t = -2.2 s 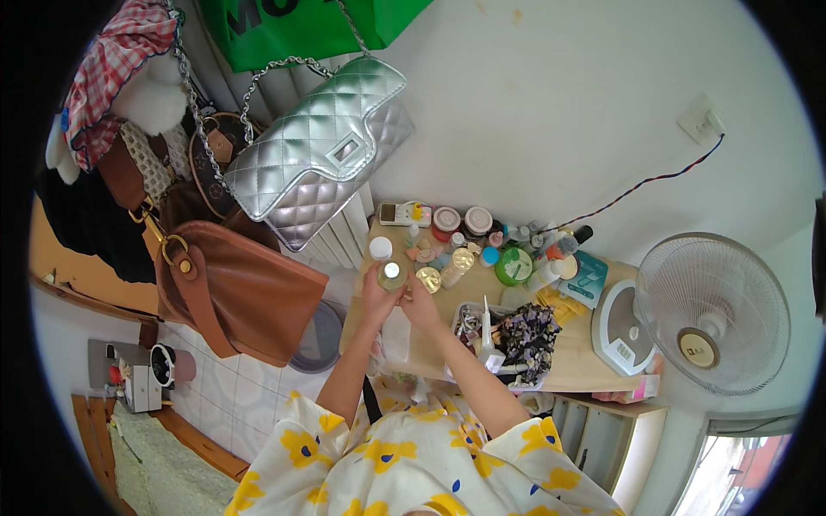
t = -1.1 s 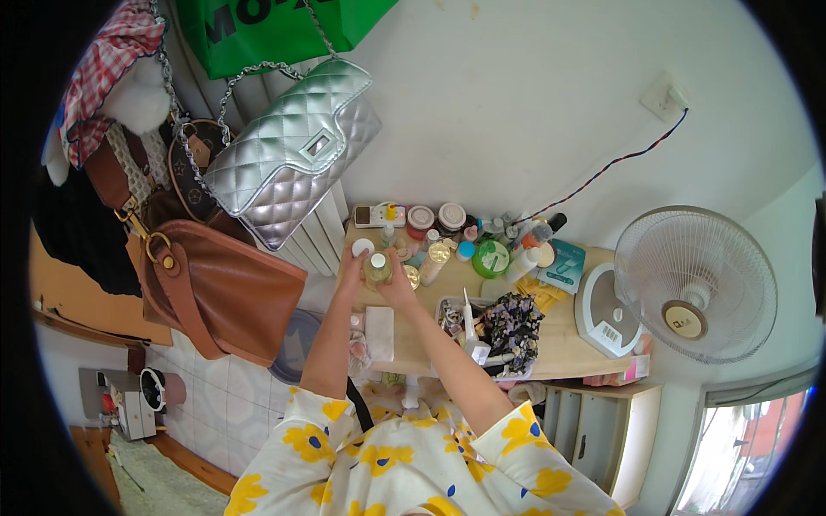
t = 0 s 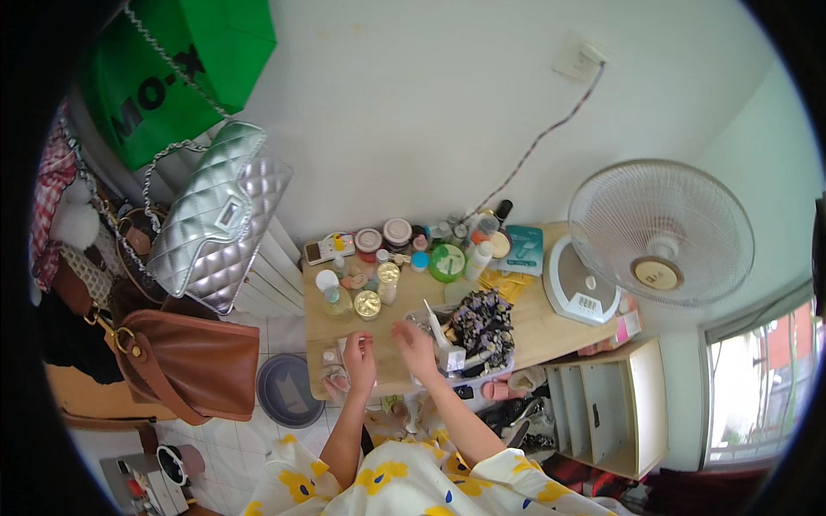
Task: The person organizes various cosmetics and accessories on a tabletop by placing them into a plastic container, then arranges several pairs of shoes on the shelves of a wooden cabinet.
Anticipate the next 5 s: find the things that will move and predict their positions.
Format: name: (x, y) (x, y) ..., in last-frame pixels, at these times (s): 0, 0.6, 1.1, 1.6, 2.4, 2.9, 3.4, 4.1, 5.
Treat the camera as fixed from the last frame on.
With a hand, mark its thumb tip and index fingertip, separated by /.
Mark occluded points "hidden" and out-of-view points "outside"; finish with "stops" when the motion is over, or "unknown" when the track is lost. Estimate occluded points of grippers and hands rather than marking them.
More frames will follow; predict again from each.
black leather loafer (left shoe): hidden hidden (462, 378) (462, 378) (462, 378) (462, 378) (462, 378) (479, 381) (521, 412)
left hand: (367, 340)/(369, 337) (497, 402)/(502, 398) (515, 447)/(519, 444) (508, 440)/(510, 440) (502, 406)/(508, 405) (477, 401)/(479, 398) (450, 384)/(442, 377) (469, 400)/(472, 392) (509, 416)/(517, 411)
right hand: (399, 334)/(396, 323) (520, 398)/(521, 390) (535, 473)/(539, 468) (518, 471)/(522, 467) (498, 419)/(502, 414) (478, 420)/(486, 416) (475, 419)/(480, 416) (482, 417)/(486, 415) (514, 430)/(521, 426)

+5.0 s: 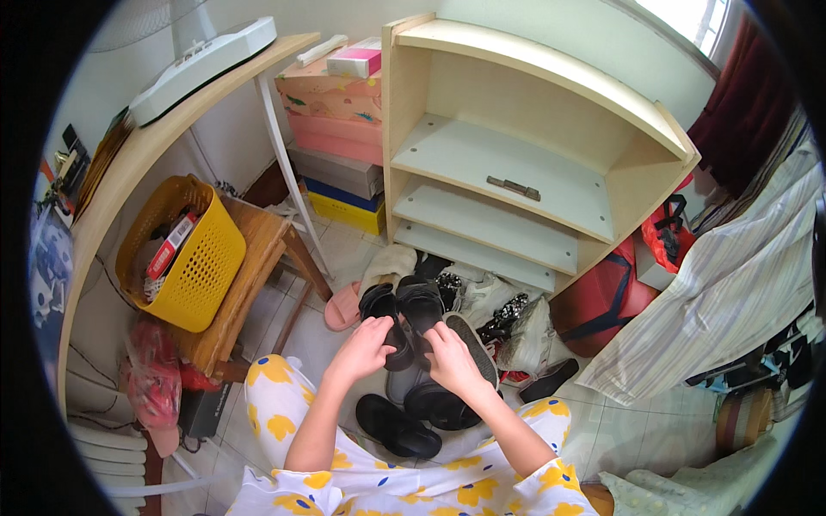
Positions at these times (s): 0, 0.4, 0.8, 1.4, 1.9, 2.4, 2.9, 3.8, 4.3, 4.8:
black leather loafer (right shoe): (421, 313) (473, 196) (474, 127) (465, 139) stops
black leather loafer (left shoe): (385, 322) (423, 192) (435, 124) (427, 134) stops
black platform flip-flop (left foot): (398, 427) (398, 427) (398, 427) (398, 427) (398, 427) (398, 427) (401, 429) (386, 373) (495, 219) (505, 170)
black platform flip-flop (right foot): (441, 405) (441, 405) (441, 405) (441, 405) (441, 405) (441, 405) (448, 402) (447, 343) (555, 227) (556, 183)
left hand: (392, 350)/(389, 328) (411, 224)/(424, 201) (428, 142)/(444, 122) (418, 182)/(441, 147) (430, 318)/(435, 307) (427, 335)/(431, 328) (413, 421)/(406, 409) (397, 372)/(403, 370) (506, 191)/(518, 195) (515, 202)/(516, 163)
right hand: (432, 357)/(428, 339) (471, 244)/(475, 222) (471, 147)/(477, 131) (455, 175)/(459, 137) (466, 345)/(460, 320) (479, 354)/(479, 338) (462, 409)/(448, 401) (475, 368)/(477, 346) (581, 229)/(588, 208) (540, 217)/(552, 194)

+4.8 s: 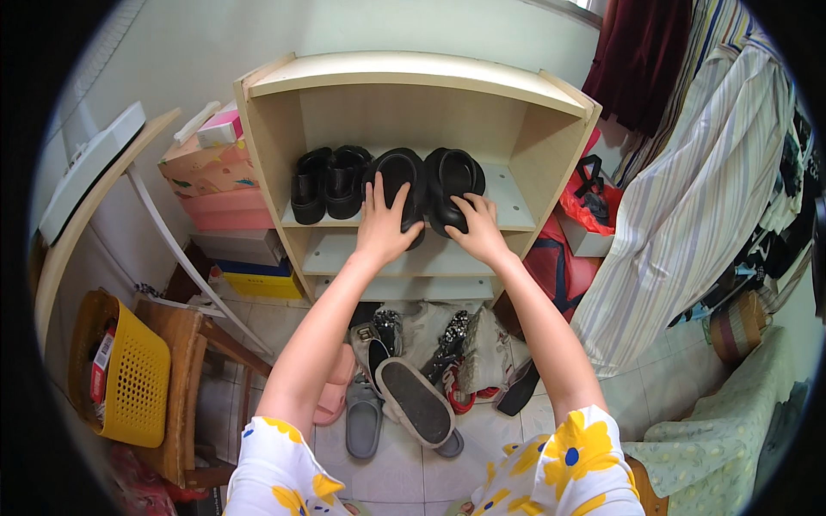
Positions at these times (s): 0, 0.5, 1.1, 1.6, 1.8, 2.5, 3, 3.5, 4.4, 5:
white fluffy slipper with grey sole: (414, 401) (414, 401) (414, 401) (414, 401) (407, 402) (376, 370) (354, 368) (351, 379) (331, 383) (336, 380)
left hand: (418, 224)/(407, 183) (414, 216)/(412, 177) (387, 378)/(384, 369) (382, 399)/(383, 398) (382, 397)/(377, 395) (396, 388)/(408, 369) (329, 361)/(335, 353) (323, 335)/(321, 322) (327, 348)/(329, 336) (324, 356)/(328, 350)
right hand: (450, 230)/(456, 201) (454, 213)/(461, 178) (478, 354)/(474, 342) (451, 374)/(446, 371) (427, 395)/(421, 390) (445, 352)/(438, 334) (387, 393)/(389, 369) (387, 381)/(385, 368) (368, 391)/(360, 384) (368, 380)/(356, 372)

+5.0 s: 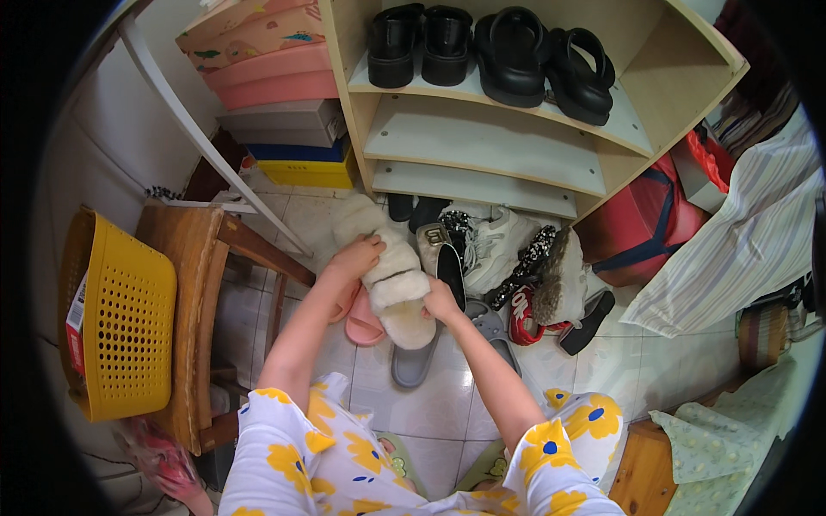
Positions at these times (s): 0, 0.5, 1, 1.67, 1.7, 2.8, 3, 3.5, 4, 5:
white fluffy slipper with grey sole: (401, 297) (405, 290) (406, 295) (437, 305) (438, 304) (410, 329) (434, 326) (573, 293) (644, 146) (691, 141)
white fluffy slipper: (364, 233) (360, 235) (362, 224) (373, 264) (375, 263) (393, 237) (419, 215) (618, 185) (650, 81) (630, 122)
left hand: (376, 260)/(382, 253) (378, 252)/(385, 230) (385, 259)/(398, 246) (412, 267)/(404, 254) (415, 267)/(408, 254) (398, 295)/(406, 265) (420, 294)/(434, 265) (592, 278)/(615, 259) (644, 122)/(642, 92) (595, 161)/(595, 128)
right hand: (427, 294)/(413, 282) (427, 289)/(419, 280) (432, 299)/(424, 276) (448, 293)/(446, 280) (448, 291)/(446, 279) (419, 305)/(417, 261) (449, 304)/(445, 259) (597, 299)/(623, 254) (664, 133)/(664, 112) (723, 118)/(717, 107)

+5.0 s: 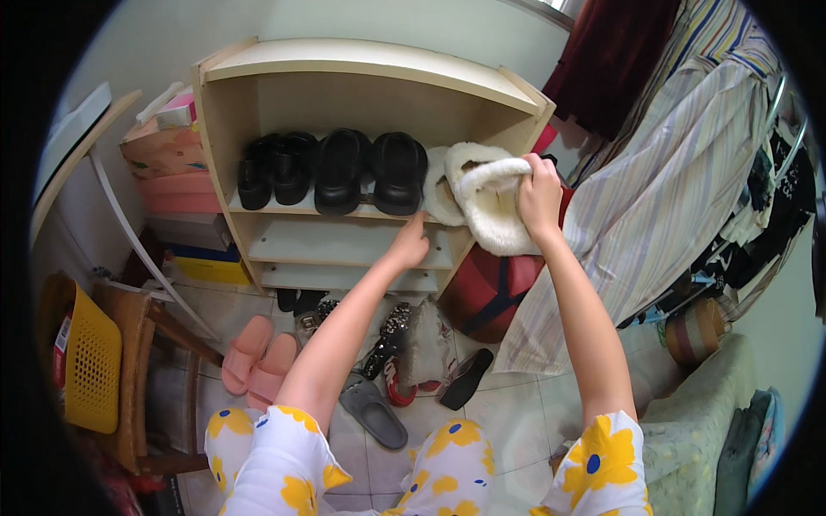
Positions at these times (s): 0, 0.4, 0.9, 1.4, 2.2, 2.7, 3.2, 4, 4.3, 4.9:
white fluffy slipper with grey sole: (496, 200) (453, 167) (460, 168) stops
light grey sneaker (left shoe): (372, 328) (372, 328) (372, 328) (372, 328) (372, 328) (372, 328) (374, 324) (366, 363) (361, 366) (350, 364)
light grey sneaker (right shoe): (429, 344) (429, 344) (429, 344) (429, 344) (429, 344) (429, 344) (429, 348) (437, 329) (400, 330) (387, 358)
left hand: (422, 240)/(423, 211) (370, 292)/(373, 263) (344, 309)/(353, 297) (299, 362)/(304, 357) (326, 373)/(325, 367) (350, 347)/(354, 340) (368, 327)/(359, 305) (341, 378)/(356, 373) (333, 364)/(345, 356) (353, 384)/(352, 363)
right hand: (529, 166)/(523, 158) (459, 185)/(455, 172) (417, 267)/(410, 259) (377, 350)/(372, 348) (387, 358)/(384, 355) (451, 364)/(455, 360) (439, 354)/(445, 345) (449, 348)/(446, 336) (422, 357)/(413, 344) (402, 365)/(399, 354)

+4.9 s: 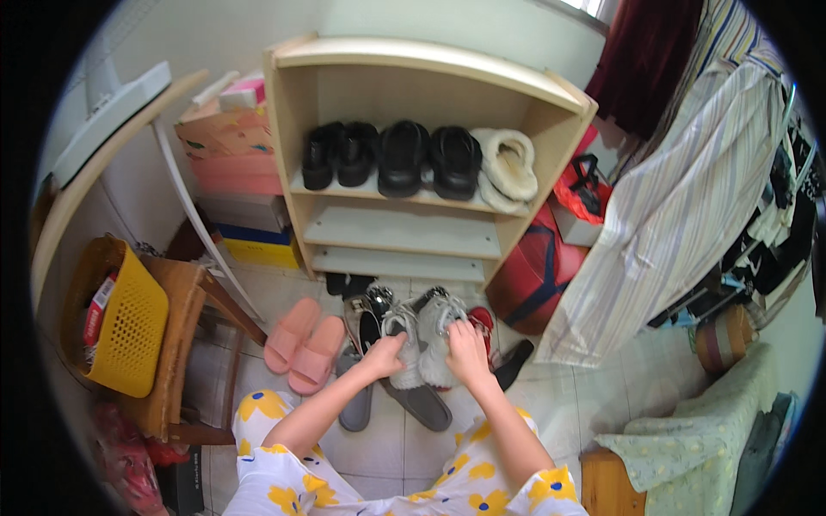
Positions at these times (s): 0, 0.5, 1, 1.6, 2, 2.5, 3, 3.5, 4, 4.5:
light grey sneaker (left shoe): (401, 343) (282, 114) (334, 20) (338, 22) (336, 22) (340, 21) (324, 31) stops
light grey sneaker (right shoe): (439, 338) (410, 89) (384, 29) (378, 25) (381, 26) stops
red sneaker with white laces (left shoe): (443, 357) (443, 357) (443, 357) (443, 357) (443, 357) (443, 357) (443, 357) (448, 350) (451, 349) (506, 254)
red sneaker with white laces (right shoe): (480, 328) (480, 328) (480, 328) (480, 328) (480, 328) (480, 328) (480, 328) (480, 335) (484, 344) (567, 264)
left hand: (402, 364)/(402, 344) (248, 190)/(281, 141) (317, 35)/(348, 4) (324, 26)/outside (335, 32)/outside (336, 31)/outside (414, 295)/(426, 285) (440, 385)/(444, 379) (446, 381)/(451, 366) (491, 299)/(496, 272)
right hand: (453, 345)/(452, 333) (455, 133)/(448, 100) (374, 30)/outside (368, 33)/outside (374, 34)/outside (375, 36)/outside (460, 280)/(454, 268) (469, 372)/(469, 365) (463, 374)/(473, 353) (523, 330)/(545, 293)

